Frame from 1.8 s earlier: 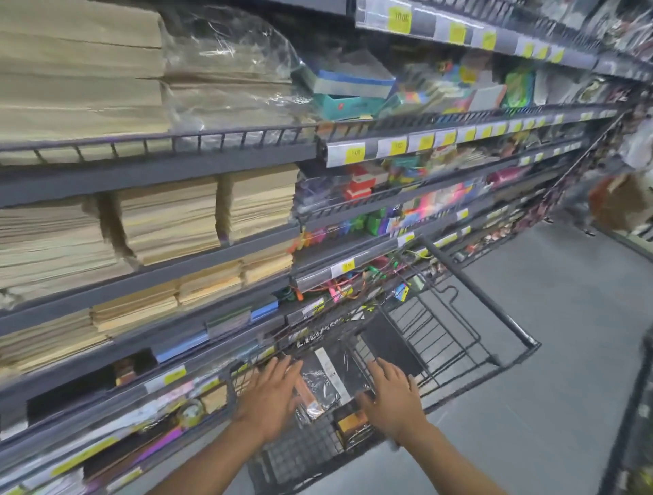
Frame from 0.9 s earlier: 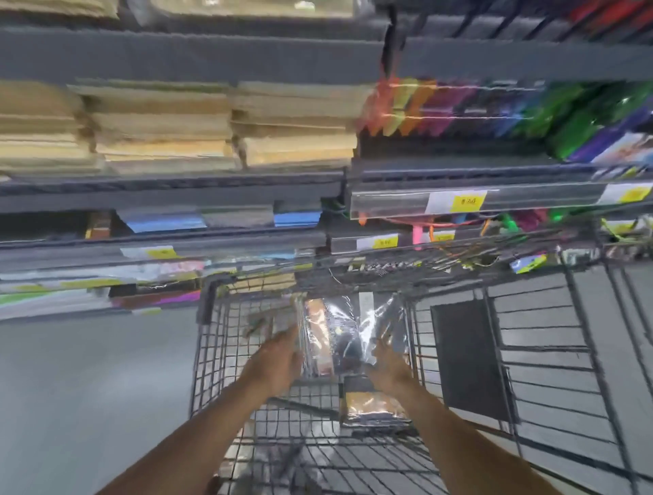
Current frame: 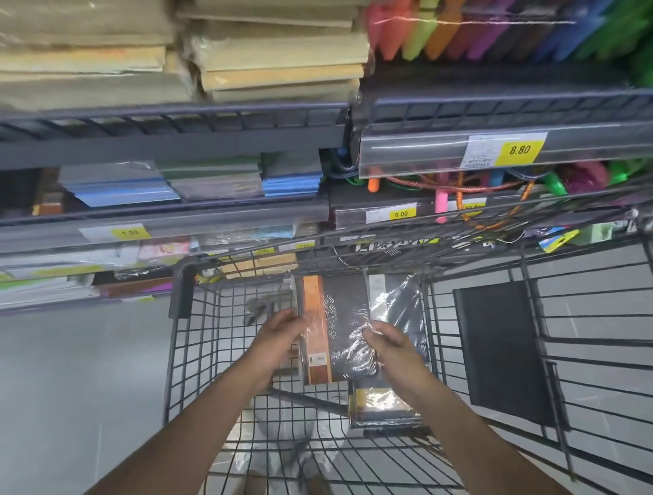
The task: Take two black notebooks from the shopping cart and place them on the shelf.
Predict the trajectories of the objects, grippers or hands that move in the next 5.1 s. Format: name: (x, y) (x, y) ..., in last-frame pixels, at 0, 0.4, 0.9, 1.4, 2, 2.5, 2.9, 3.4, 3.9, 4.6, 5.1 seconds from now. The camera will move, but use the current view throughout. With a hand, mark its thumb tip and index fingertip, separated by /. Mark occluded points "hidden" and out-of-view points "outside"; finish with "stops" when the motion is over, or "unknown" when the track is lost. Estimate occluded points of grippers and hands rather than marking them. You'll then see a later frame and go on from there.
black notebook with orange stripe: (335, 329) (322, 328) (254, 333) (250, 329) (262, 333) (274, 335) (108, 372) hidden hidden hidden hidden
black notebook with orange stripe: hidden hidden (333, 323) (334, 324) (346, 330) (419, 323) (404, 296) outside hidden hidden hidden
left hand: (314, 314)/(303, 307) (306, 347)/(305, 313) (245, 347)/(250, 322) (239, 340)/(245, 318) (244, 353)/(253, 325) (241, 368)/(247, 314) outside unknown
right hand: (363, 331)/(365, 322) (362, 341)/(356, 332) (341, 340)/(366, 323) (338, 346)/(360, 339) (372, 345)/(377, 331) (462, 351)/(456, 325) (488, 352)/(461, 322) unknown

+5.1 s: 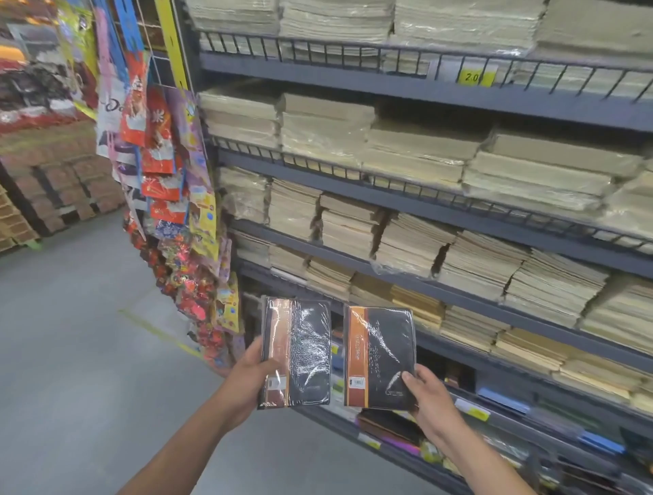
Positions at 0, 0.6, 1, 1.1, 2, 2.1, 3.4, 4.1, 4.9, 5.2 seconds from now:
black notebook with orange stripe: (296, 352) (298, 333) (311, 343) (311, 349) (303, 361) (302, 360) (325, 361) (350, 335) (351, 324) (351, 325)
black notebook with orange stripe: (380, 357) (381, 356) (374, 364) (368, 367) (359, 328) (357, 322) hidden (352, 344) hidden hidden
left hand: (286, 367)/(290, 337) (285, 336)/(294, 317) (300, 346)/(306, 329) (300, 350)/(305, 332) (295, 359)/(301, 349) (295, 359)/(300, 348) (318, 358)/(324, 347) (325, 340)/(331, 326) (332, 337)/(337, 328) (334, 339)/(336, 334)
right hand: (403, 376)/(396, 370) (393, 372)/(397, 363) (384, 384)/(379, 376) (379, 385)/(374, 378) (369, 331)/(371, 331) (366, 324)/(372, 322) (337, 378)/(340, 366) (363, 343)/(369, 338) (365, 328)/(372, 323) (365, 329)/(372, 324)

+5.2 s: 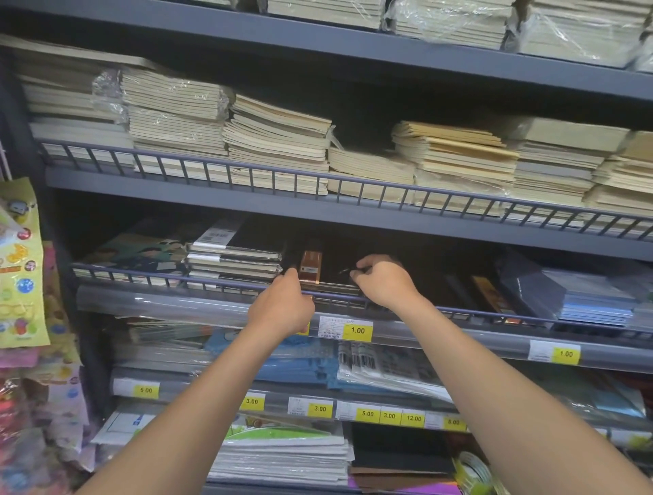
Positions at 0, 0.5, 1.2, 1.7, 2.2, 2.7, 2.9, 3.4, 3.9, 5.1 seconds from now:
left hand: (301, 298)/(301, 291) (314, 309)/(299, 274) (342, 209)/(334, 190) unknown
right hand: (352, 269)/(359, 263) (352, 275)/(368, 283) (525, 159)/(522, 171) unknown

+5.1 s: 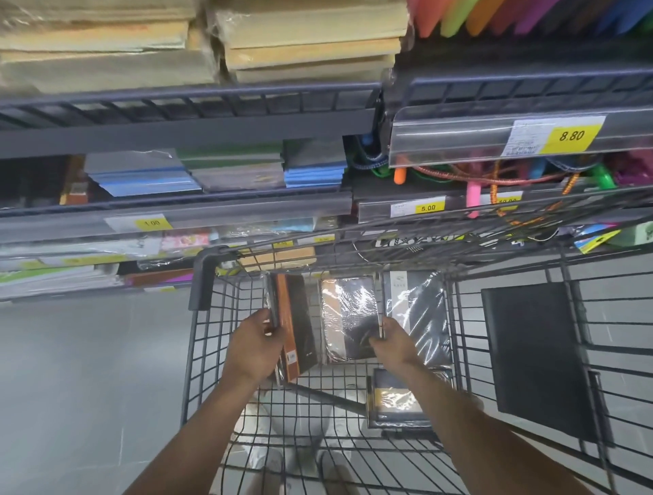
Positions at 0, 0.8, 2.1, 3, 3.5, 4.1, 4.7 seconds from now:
black notebook with orange stripe: (350, 318) (342, 319) (521, 294) hidden hidden hidden hidden
left hand: (283, 324)/(286, 321) (290, 326)/(287, 318) (183, 367)/(215, 313) unknown
right hand: (372, 334)/(369, 329) (362, 322)/(367, 322) (616, 314)/(580, 264) unknown

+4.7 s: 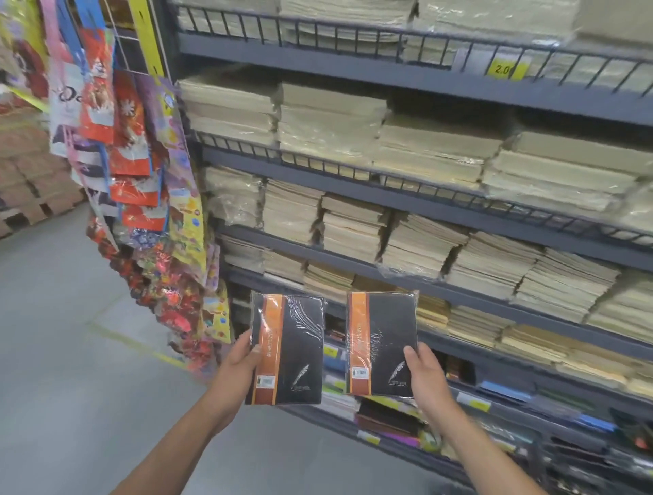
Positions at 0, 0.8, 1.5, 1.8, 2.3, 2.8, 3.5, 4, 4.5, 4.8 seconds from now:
black notebook with orange stripe: (287, 349) (305, 337) (297, 372) (291, 372) (289, 375) (296, 372) (338, 367) (349, 335) stops
black notebook with orange stripe: (382, 343) (380, 348) (365, 359) (366, 330) (357, 320) (353, 323) (350, 336) (348, 345) hidden hidden
left hand: (261, 345)/(274, 333) (285, 335)/(294, 324) (284, 361)/(293, 354) (278, 362)/(286, 354) (276, 365)/(280, 353) (285, 361)/(289, 349) (330, 352)/(331, 343) (332, 340)/(333, 322) (338, 337)/(335, 315) (339, 338)/(336, 319)
right hand: (410, 344)/(406, 340) (394, 358)/(404, 350) (376, 368)/(370, 363) (375, 334)/(373, 334) (355, 320)/(370, 315) (356, 324)/(373, 318) (353, 375)/(352, 366) (365, 330)/(372, 327) (363, 323)/(378, 320) (363, 324)/(375, 322)

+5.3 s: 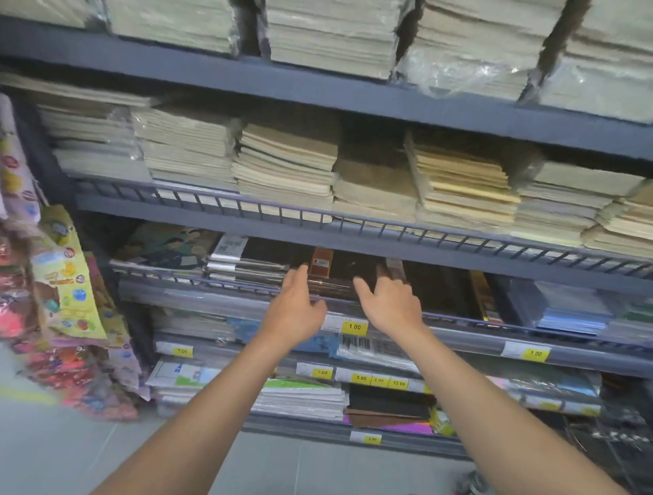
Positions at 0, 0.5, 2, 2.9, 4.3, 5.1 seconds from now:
left hand: (323, 299)/(308, 264) (321, 287)/(314, 243) unknown
right hand: (358, 276)/(376, 292) (433, 268)/(457, 256) unknown

